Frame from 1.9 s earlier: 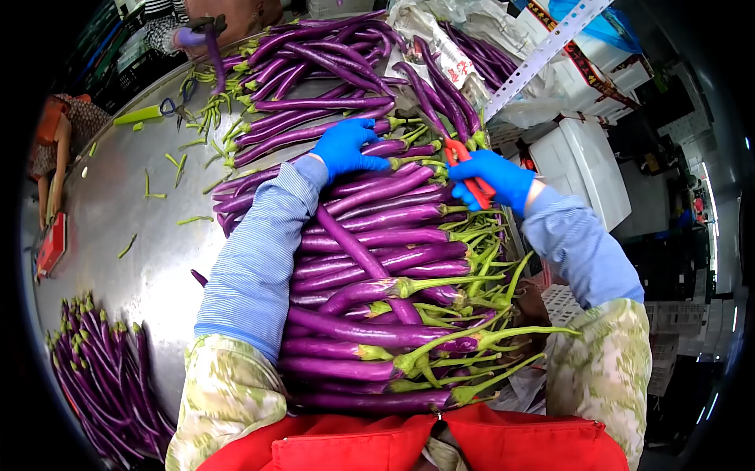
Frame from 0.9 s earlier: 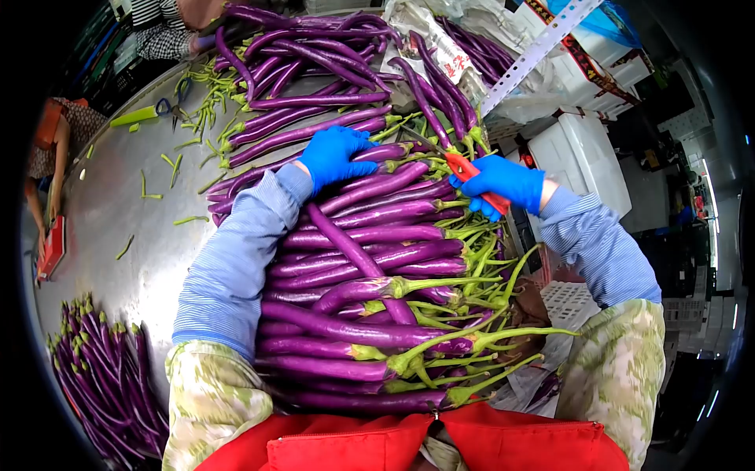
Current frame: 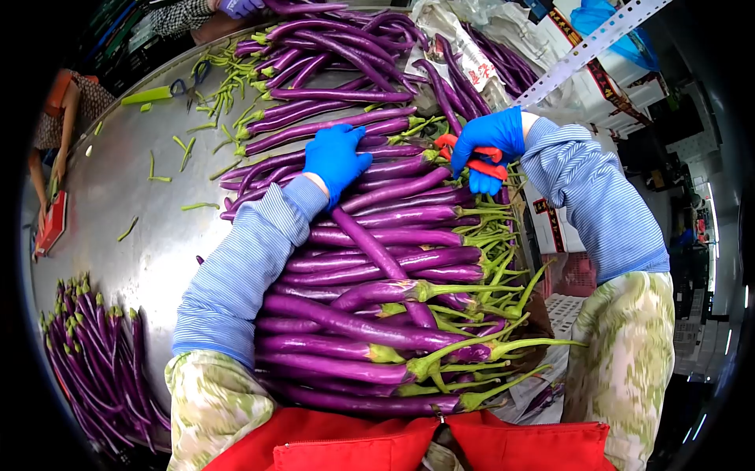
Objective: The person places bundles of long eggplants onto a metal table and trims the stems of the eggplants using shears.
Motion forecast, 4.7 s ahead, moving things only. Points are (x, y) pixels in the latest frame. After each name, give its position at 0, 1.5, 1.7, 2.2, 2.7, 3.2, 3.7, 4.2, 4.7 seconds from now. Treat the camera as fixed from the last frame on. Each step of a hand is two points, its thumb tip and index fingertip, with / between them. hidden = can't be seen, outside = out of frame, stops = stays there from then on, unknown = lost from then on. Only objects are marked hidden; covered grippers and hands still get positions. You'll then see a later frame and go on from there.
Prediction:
red-handled shears: (454, 150) (478, 196) (471, 199) (526, 193) (501, 196) (490, 195) (510, 195) (498, 195) (479, 176)
long purple eggplant: (324, 162) (347, 164) (348, 162) (334, 135) stops
long purple eggplant: hidden hidden hidden (361, 174) (351, 162) (354, 165) (332, 153) (299, 152) (299, 152)
long purple eggplant: hidden hidden hidden hidden hidden hidden (402, 164) (354, 152) (351, 155)
left hand: (364, 152)/(361, 127) (389, 174)/(383, 157) (386, 175)/(382, 158) (421, 176)/(411, 165) (422, 155)/(401, 155) (431, 158)/(403, 159) (418, 148)/(409, 141) (363, 152)/(365, 147) (360, 153)/(370, 142)
right hand: (458, 171)/(469, 180) (479, 216)/(477, 232) (468, 223)/(467, 230) (526, 215)/(507, 212) (499, 216)/(492, 229) (486, 218)/(489, 234) (506, 216)/(507, 224) (496, 219)/(505, 230) (477, 197)/(485, 205)

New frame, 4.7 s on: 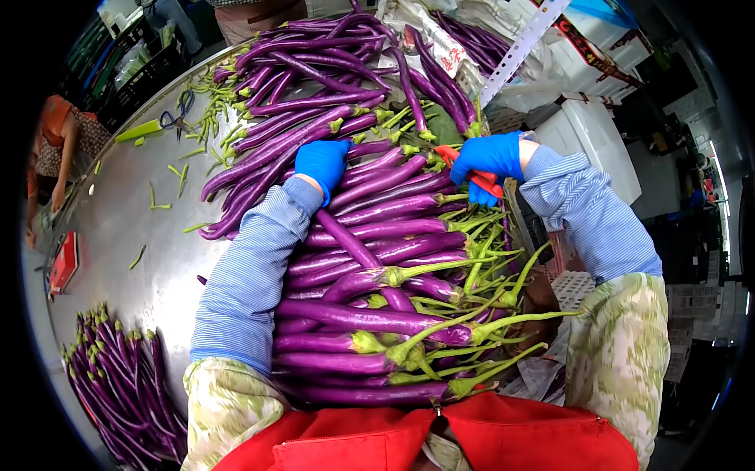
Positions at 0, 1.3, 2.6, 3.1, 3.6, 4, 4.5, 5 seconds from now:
red-handled shears: (454, 160) (497, 185) (485, 201) (468, 190) (486, 183) (527, 188) (520, 185) (476, 191)
long purple eggplant: (330, 159) (316, 169) hidden hidden hidden hidden hidden hidden
long purple eggplant: (360, 173) (354, 179) (328, 165) (334, 164) (335, 161) stops
left hand: (340, 156)/(348, 143) (400, 183)/(397, 164) (353, 168)/(346, 153) (356, 168)/(351, 156) (344, 169)/(333, 135) (367, 195)/(378, 175) (353, 192)/(361, 172) (376, 201)/(363, 182)
right hand: (454, 182)/(466, 189) (502, 215)/(502, 225) (494, 226)/(486, 234) (469, 213)/(467, 219) (491, 209)/(473, 203) (530, 213)/(509, 205) (522, 211)/(500, 199) (485, 214)/(470, 210)

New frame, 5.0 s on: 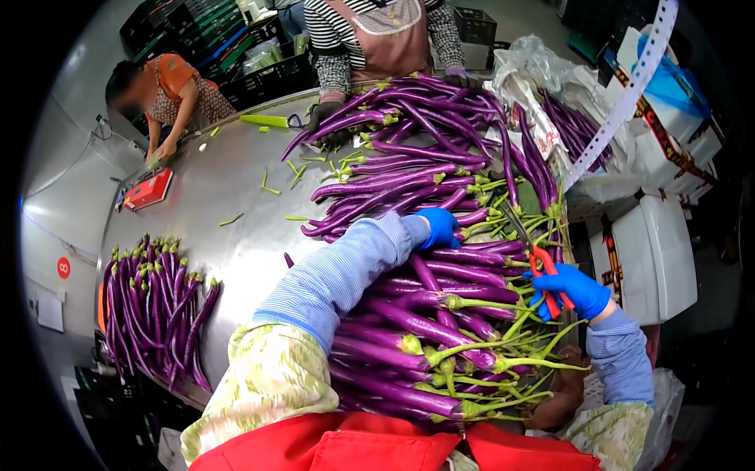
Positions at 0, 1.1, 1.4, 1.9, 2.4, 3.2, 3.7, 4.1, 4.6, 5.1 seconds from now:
red-handled shears: (537, 259) (527, 261) (579, 257) (583, 329) (575, 329) (582, 329) (573, 329) (572, 326) (584, 331) (604, 314)
long curved purple eggplant: (425, 274) (425, 274) (425, 274) (425, 274) (425, 274) (425, 274) (425, 274) (425, 274) (425, 274) (453, 224)
left hand: (457, 249)/(451, 231) (476, 241)/(474, 223) (431, 164)/(437, 153) (288, 259)/(291, 250) (295, 253)/(297, 242) (502, 235)/(511, 216) (270, 314)/(252, 295) (271, 312)/(251, 292) (370, 274)/(387, 241) (447, 216)/(472, 213)
right hand: (539, 279)/(529, 276) (524, 282)/(530, 288) (573, 280)/(562, 261) (566, 339)/(567, 328) (563, 337)/(558, 325) (571, 335)/(567, 321) (568, 333)/(559, 323) (569, 332)/(568, 322) (576, 335)/(568, 321) (586, 326)/(590, 307)

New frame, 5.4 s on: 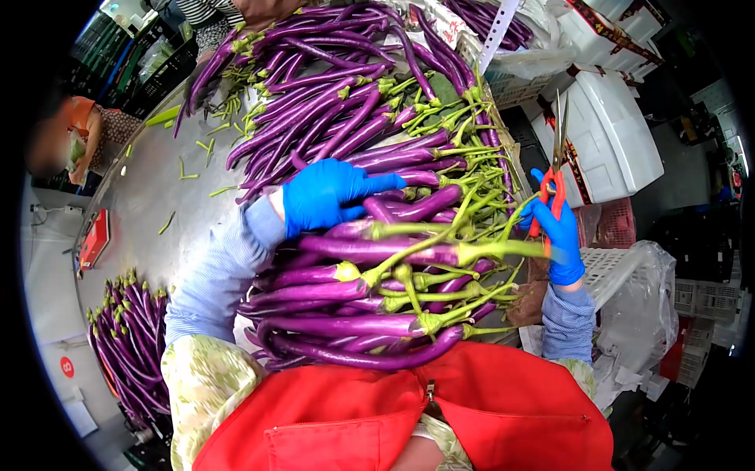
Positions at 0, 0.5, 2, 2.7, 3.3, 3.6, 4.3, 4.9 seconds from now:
red-handled shears: (553, 179) (565, 175) (521, 145) (503, 160) (495, 153) (491, 153) (487, 156) (496, 139)
long curved purple eggplant: (360, 198) (330, 249) hidden hidden hidden hidden hidden hidden
left hand: (367, 210)/(401, 181) (323, 272)/(334, 235) (370, 129)/(369, 120) (430, 142)/(427, 136) unknown
right hand: (536, 202)/(541, 174) (547, 202)/(555, 169) (513, 174)/(508, 149) (511, 191)/(515, 185) (500, 179)/(512, 184) (502, 180)/(510, 183) (494, 180)/(504, 189) (497, 168)/(493, 164)

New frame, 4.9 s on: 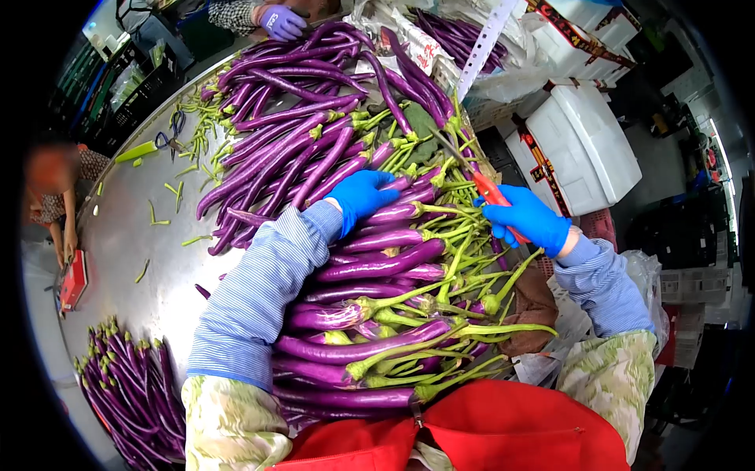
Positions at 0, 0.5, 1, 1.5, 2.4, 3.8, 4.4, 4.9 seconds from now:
red-handled shears: (481, 179) (503, 211) (481, 206) (460, 186) (502, 195) (512, 232) (499, 227) (511, 226)
long purple eggplant: (348, 206) (355, 210) (321, 171) (339, 174) (346, 173) stops
bunch of long purple eggplants: hidden hidden hidden hidden (383, 209) (370, 194) stops
left hand: (400, 197)/(391, 181) (390, 240)/(385, 189) (349, 158)/(344, 125) (376, 170)/(375, 132) (406, 204)/(420, 176) (397, 198)/(390, 199) (392, 203)/(388, 204) (394, 206)/(388, 207)
right hand: (484, 212)/(479, 205) (508, 242)/(495, 219) (489, 237)/(480, 235) (462, 210)/(461, 218) (502, 219)/(488, 213) (520, 254)/(515, 257) (507, 255)/(508, 257) (527, 253)/(517, 259)

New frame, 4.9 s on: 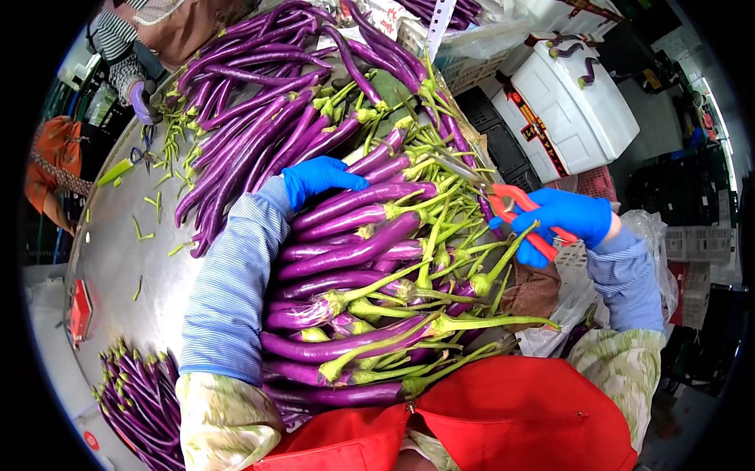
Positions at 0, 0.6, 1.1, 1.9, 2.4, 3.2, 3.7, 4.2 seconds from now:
red-handled shears: (498, 194) (467, 181) (472, 178) (466, 172) (475, 144) (466, 172) (472, 174) (462, 175)
bunch of long purple eggplants: (333, 179) (314, 172) (315, 172) (313, 174) (288, 150) (284, 165) stops
long purple eggplant: (352, 200) (352, 200) (352, 200) (352, 200) (352, 200) (336, 200) stops
left hand: (366, 185)/(363, 186) (344, 177)/(346, 173) (344, 177)/(348, 174) (346, 178)/(347, 174) (307, 163)/(300, 123) (343, 186)/(361, 188) (350, 192)/(371, 196) (348, 194)/(367, 197)
right hand: (519, 225)/(508, 231) (474, 209)/(485, 227) (484, 206)/(490, 216) (478, 196)/(479, 202) (484, 176)/(478, 179) (475, 197)/(489, 214) (481, 201)/(491, 212) (468, 198)/(477, 207)

